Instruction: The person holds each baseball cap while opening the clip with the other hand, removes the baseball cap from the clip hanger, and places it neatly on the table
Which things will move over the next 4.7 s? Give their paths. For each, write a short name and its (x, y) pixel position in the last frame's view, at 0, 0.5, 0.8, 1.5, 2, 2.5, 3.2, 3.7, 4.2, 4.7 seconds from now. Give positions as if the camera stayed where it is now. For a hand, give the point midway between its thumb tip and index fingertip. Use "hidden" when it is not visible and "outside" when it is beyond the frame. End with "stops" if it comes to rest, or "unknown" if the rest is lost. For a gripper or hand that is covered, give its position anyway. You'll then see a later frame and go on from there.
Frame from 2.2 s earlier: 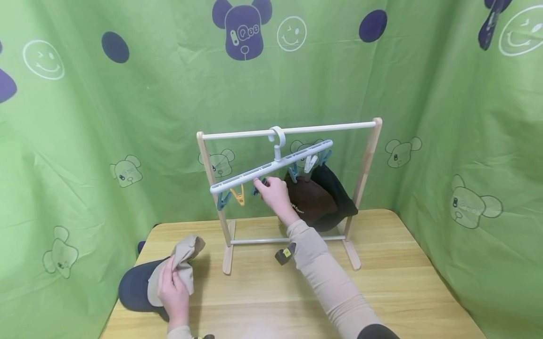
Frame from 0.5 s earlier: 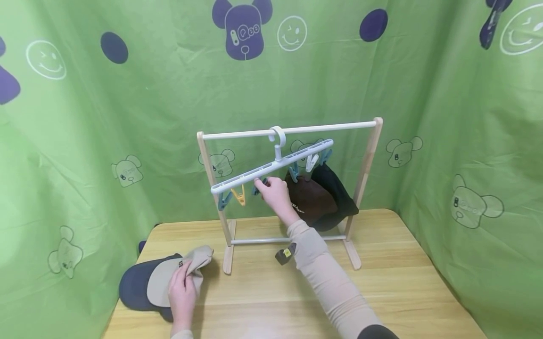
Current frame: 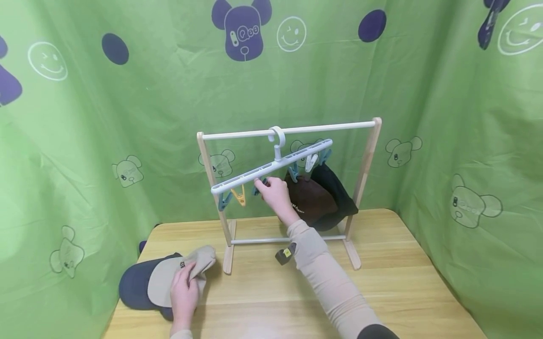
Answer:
left hand: (208, 267) (214, 271) (217, 274) (220, 277) (224, 278) (224, 277) (224, 275) (225, 272) (223, 265) (225, 260)

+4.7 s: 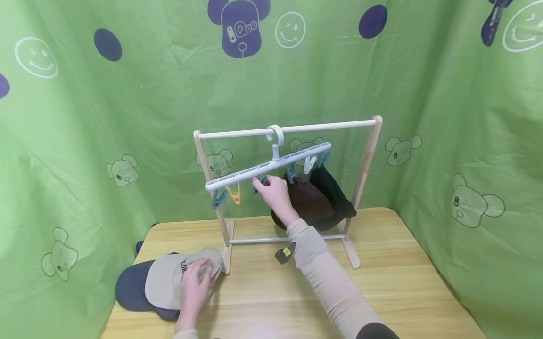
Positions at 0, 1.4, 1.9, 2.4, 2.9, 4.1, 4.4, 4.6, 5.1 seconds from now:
brown baseball cap: (305, 203) (305, 203) (305, 203) (305, 203) (305, 203) (305, 203) (305, 203) (305, 203) (288, 210)
left hand: (224, 261) (243, 242) (248, 238) (257, 232) (267, 228) (289, 215) (291, 213) (291, 211) (295, 207)
right hand: (272, 185) (270, 185) (275, 188) (283, 189) (300, 180) (300, 177) (298, 178) stops

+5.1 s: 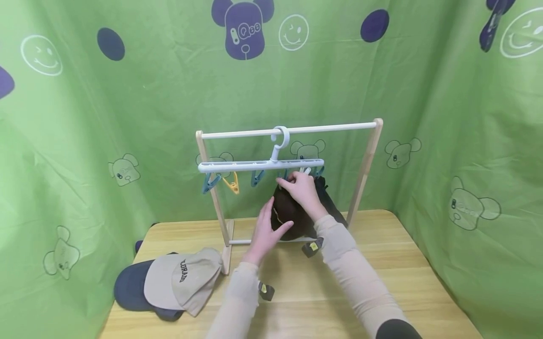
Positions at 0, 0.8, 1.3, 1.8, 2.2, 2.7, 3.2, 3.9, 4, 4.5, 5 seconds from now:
brown baseball cap: (293, 212) (291, 215) (285, 216) (279, 218) (279, 219) (278, 221) (276, 221) (275, 222) (274, 223) (273, 225) (271, 227)
left hand: (295, 208) (295, 205) (291, 204) (286, 204) (286, 204) (285, 206) (285, 208) (284, 210) (284, 210) (283, 211) (280, 214)

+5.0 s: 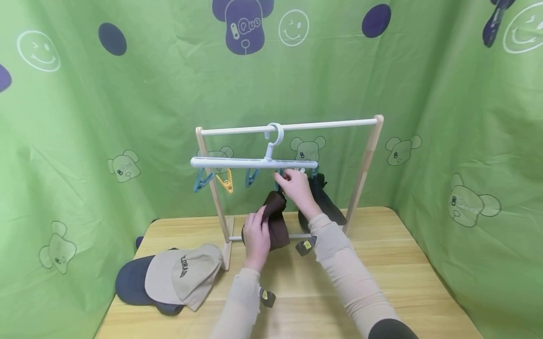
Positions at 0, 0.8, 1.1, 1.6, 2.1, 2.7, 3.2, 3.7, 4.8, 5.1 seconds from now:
brown baseball cap: (270, 223) (267, 225) (265, 226) (263, 228) (259, 231) (253, 236) (247, 237) (241, 240) (225, 247) (221, 249)
left hand: (280, 210) (278, 213) (278, 214) (278, 217) (276, 218) (271, 222) (266, 222) (260, 226) (243, 230) (240, 232)

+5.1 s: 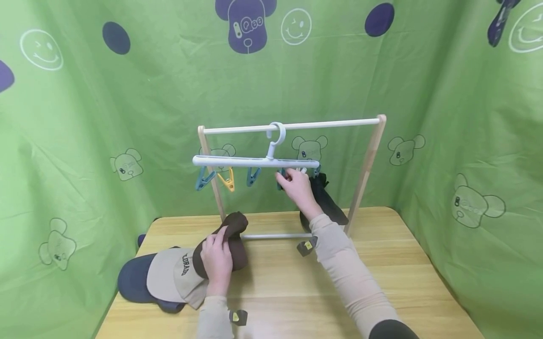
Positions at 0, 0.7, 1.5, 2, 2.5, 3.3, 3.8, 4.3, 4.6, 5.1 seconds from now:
brown baseball cap: (222, 248) (219, 253) (219, 256) (221, 260) (223, 262) (225, 263) (226, 265) (228, 266) stops
left hand: (242, 231) (242, 237) (245, 241) (248, 244) (251, 247) (255, 251) (257, 254) (259, 256) stops

